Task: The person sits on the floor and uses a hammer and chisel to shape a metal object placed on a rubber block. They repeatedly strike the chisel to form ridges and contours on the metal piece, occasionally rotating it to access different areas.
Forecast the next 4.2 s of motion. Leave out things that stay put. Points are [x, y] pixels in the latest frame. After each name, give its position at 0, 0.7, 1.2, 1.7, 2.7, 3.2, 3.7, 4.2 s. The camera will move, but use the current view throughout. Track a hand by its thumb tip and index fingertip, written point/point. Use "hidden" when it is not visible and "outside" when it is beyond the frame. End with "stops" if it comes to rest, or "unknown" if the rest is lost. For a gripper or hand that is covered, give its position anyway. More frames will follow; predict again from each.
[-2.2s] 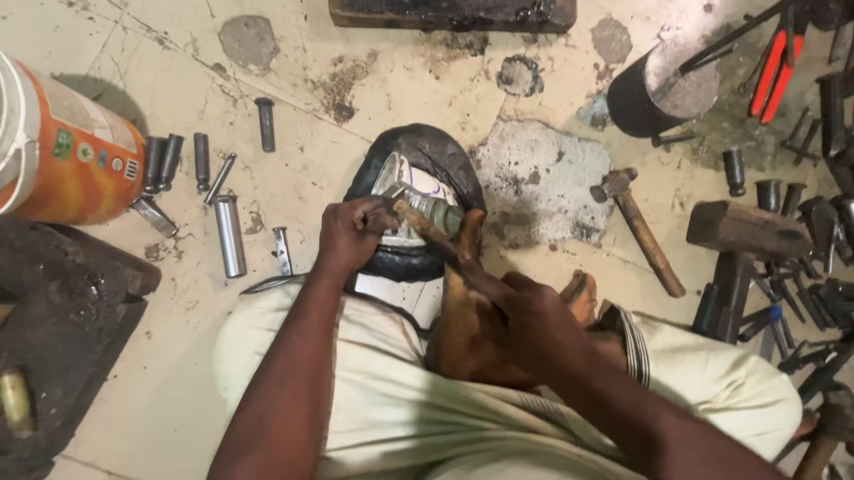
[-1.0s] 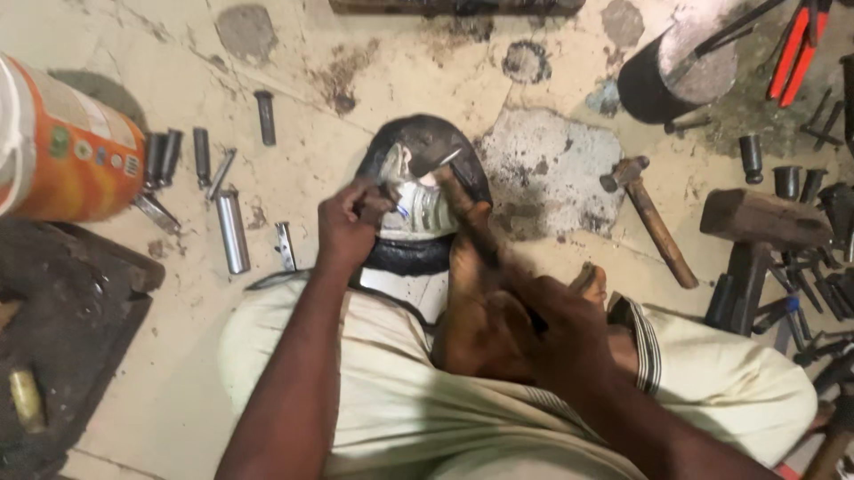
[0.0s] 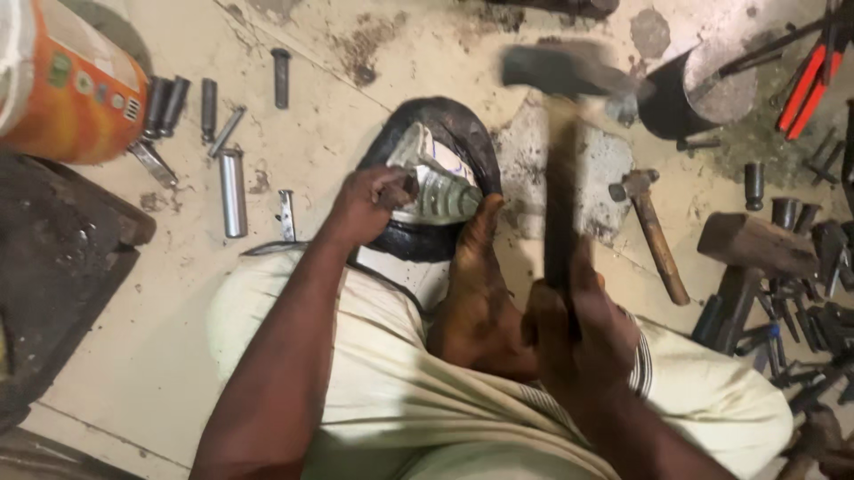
cross-peen hammer with dark wooden handle: [562, 187] [491, 236] [516, 217] [479, 233] [483, 222] [496, 205] [531, 235] [518, 230]
small dark steel chisel: [404, 187] [408, 196] [410, 185] [415, 197] [411, 190] [418, 175] [362, 161] hidden
left hand: [402, 195]/[407, 182] [401, 194]/[410, 183] [401, 199]/[415, 184] [405, 200]/[419, 179] [404, 202]/[420, 186] [413, 196]/[422, 182] [381, 155]/[378, 148] [354, 143]/[357, 120]
right hand: [527, 292]/[525, 253] [505, 301]/[501, 254] [509, 297]/[510, 298] [504, 305]/[506, 275] [505, 294]/[513, 258] [508, 289]/[512, 255] [543, 319]/[562, 273] [530, 307]/[543, 259]

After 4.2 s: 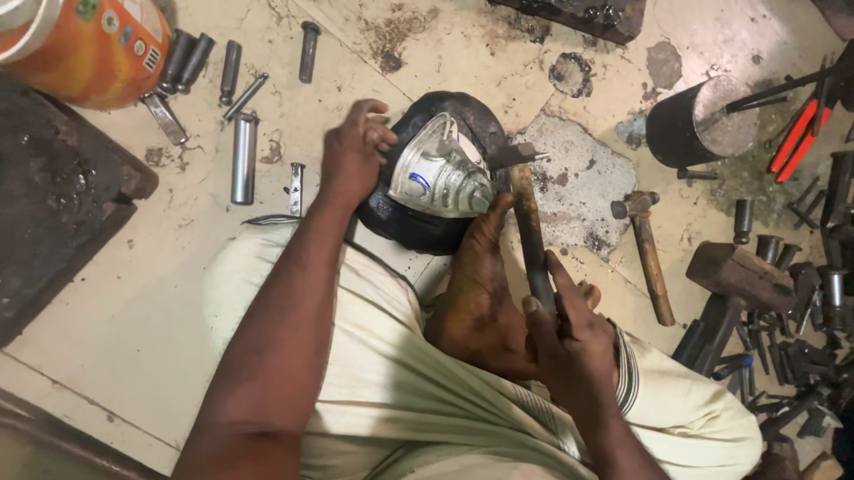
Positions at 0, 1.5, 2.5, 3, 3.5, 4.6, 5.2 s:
cross-peen hammer with dark wooden handle: [530, 233] [508, 209] [487, 201] [479, 206] [520, 186] [565, 137] [574, 136]
left hand: [375, 123]/[382, 100] [430, 169]/[430, 155] [432, 163]/[424, 159] [433, 164]/[423, 163] [433, 168]/[432, 165] [442, 169]/[434, 166] [445, 168]/[440, 162]
right hand: [531, 310]/[549, 265] [518, 286]/[534, 243] [502, 270]/[509, 249] [507, 274]/[507, 250] [532, 265]/[543, 220] [537, 246]/[543, 198] [550, 254]/[558, 201]

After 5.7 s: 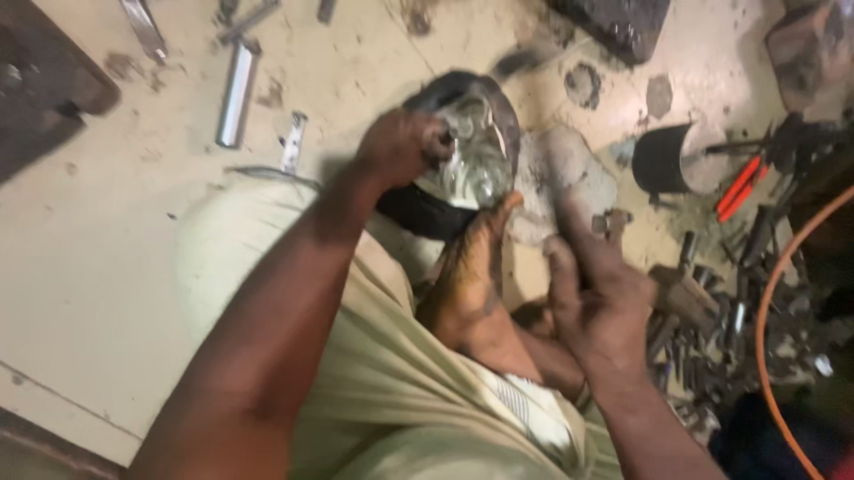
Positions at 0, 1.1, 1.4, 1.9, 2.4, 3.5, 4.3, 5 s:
cross-peen hammer with dark wooden handle: [558, 160] [509, 188] [515, 193] [508, 197] [497, 213] [539, 269] [485, 255] [564, 241]
small dark steel chisel: [442, 139] [442, 151] [442, 155] [433, 156] hidden [428, 154] [429, 167] [436, 158]
left hand: [441, 149]/[433, 141] [438, 160]/[436, 154] [441, 161]/[438, 152] [435, 162]/[430, 148] [424, 164]/[431, 148] [429, 168]/[428, 159] [427, 167]/[437, 162] [427, 167]/[428, 163]
right hand: [545, 252]/[562, 213] [541, 261]/[545, 214] [545, 264]/[550, 213] [528, 274]/[529, 216] [537, 272]/[530, 248] [528, 328]/[547, 287] [475, 319]/[500, 276] [509, 317]/[527, 291]

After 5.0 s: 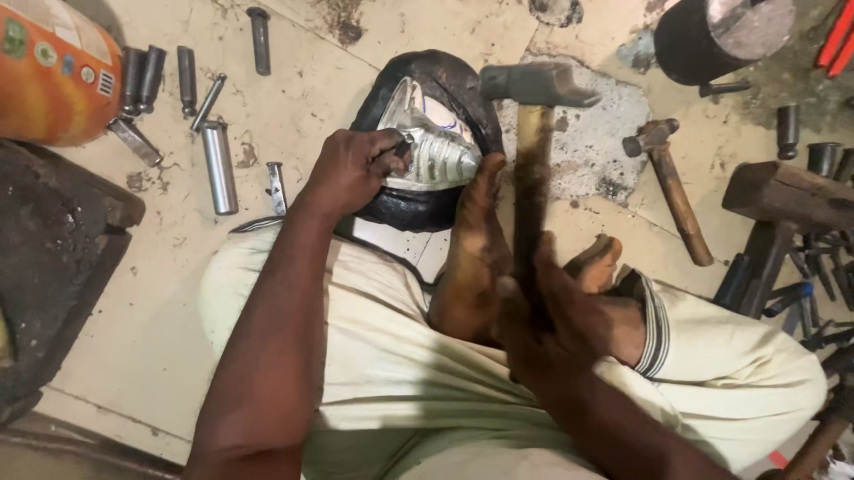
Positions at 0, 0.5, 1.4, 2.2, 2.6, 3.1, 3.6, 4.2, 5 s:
cross-peen hammer with dark wooden handle: [531, 187] [493, 204] [528, 183] [490, 203] [476, 206] [533, 165] [503, 168] [541, 159] [507, 175]
right hand: [496, 287]/[505, 255] [499, 283]/[506, 247] [497, 289]/[504, 244] [490, 285]/[495, 231] [494, 279]/[494, 231] [512, 265]/[520, 236] [484, 283]/[487, 246] [502, 270]/[509, 248] [499, 271]/[509, 222]

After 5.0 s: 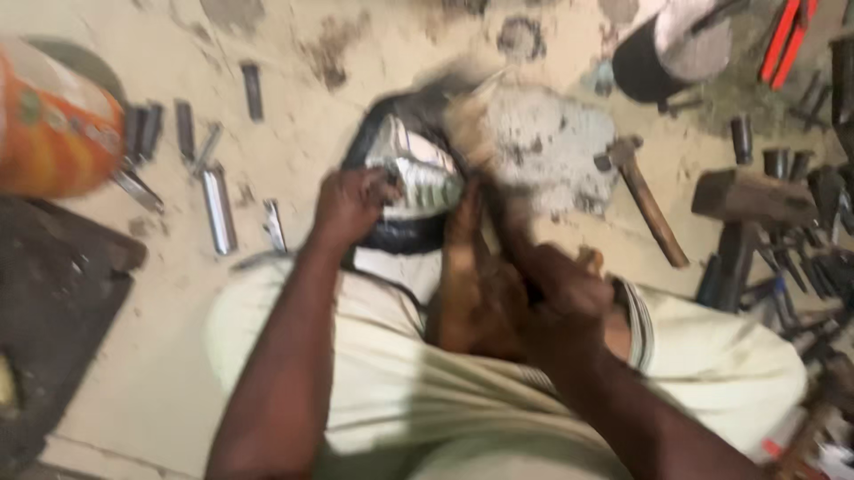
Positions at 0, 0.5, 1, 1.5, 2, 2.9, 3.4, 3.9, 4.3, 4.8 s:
cross-peen hammer with dark wooden handle: [491, 187] [456, 216] [451, 224] [474, 210] [492, 178] [456, 227] [457, 225] [655, 223] [632, 201] [654, 210]
small dark steel chisel: [388, 179] [388, 189] [388, 187] [385, 182] [388, 172] [396, 189] [393, 191] [140, 223] [162, 336] [176, 343]
thick shiny steel punch: [218, 209] [218, 209] [218, 209] [218, 209] [218, 209] [218, 209] [218, 209] [218, 209] [218, 209] [240, 210]
left hand: [385, 188]/[389, 183] [390, 181]/[392, 173] [390, 181]/[393, 177] [393, 181]/[394, 179] [398, 187]/[394, 184] [395, 182]/[397, 170] [397, 173]/[393, 164] [186, 213]/[175, 210] [159, 331]/[163, 322] [251, 235]/[220, 233]
right hand: [491, 276]/[497, 229] [484, 280]/[478, 235] [482, 290]/[475, 238] [480, 293]/[474, 243] [491, 281]/[492, 239] [482, 298]/[476, 243] [491, 286]/[487, 245] [669, 269]/[672, 241] [650, 234]/[651, 213] [679, 224]/[688, 200]

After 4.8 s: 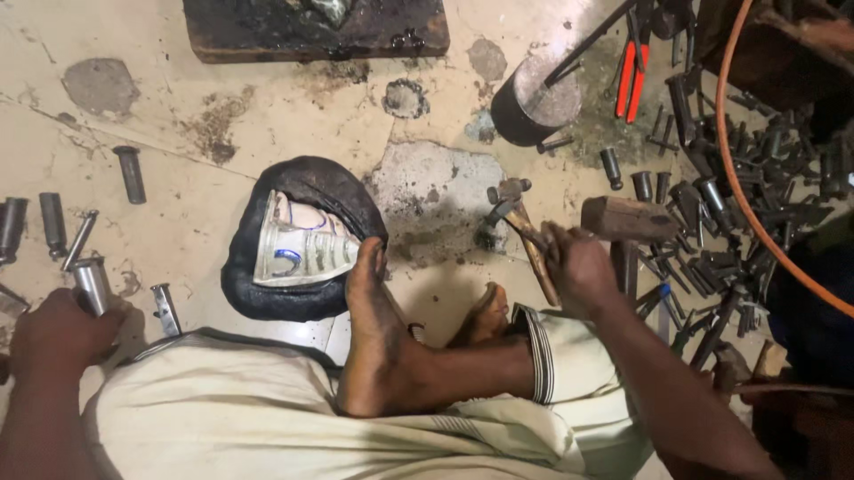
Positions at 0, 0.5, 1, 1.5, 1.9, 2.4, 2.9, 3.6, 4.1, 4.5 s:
cross-peen hammer with dark wooden handle: [531, 240] [499, 280] stops
small dark steel chisel: [18, 457] [40, 461] [61, 465] stops
thick shiny steel punch: [93, 289] [34, 284] [231, 240] [253, 236] [259, 229] [258, 234] [251, 242] [251, 226] [262, 234] [267, 237]
ball-peen hammer with wooden handle: [532, 251] [518, 258] [506, 232] [292, 254] [249, 225] [199, 193] [185, 253] [180, 254] [321, 183] [338, 153]
left hand: [122, 311]/[80, 314] [91, 276]/[83, 272] [270, 248]/[259, 216] [283, 245]/[273, 216] [283, 246]/[269, 203] [291, 249]/[276, 210] [281, 250]/[281, 212] [282, 247]/[282, 213] [272, 252]/[275, 214] [276, 260]/[274, 216]
right hand: [550, 251]/[555, 230] [520, 263]/[529, 240] [524, 243]/[527, 237] [423, 243]/[415, 215] [397, 192]/[396, 182] [357, 183]/[348, 159] [370, 231]/[384, 216] [357, 242]/[340, 216] [414, 210]/[417, 187] [409, 166]/[407, 141]

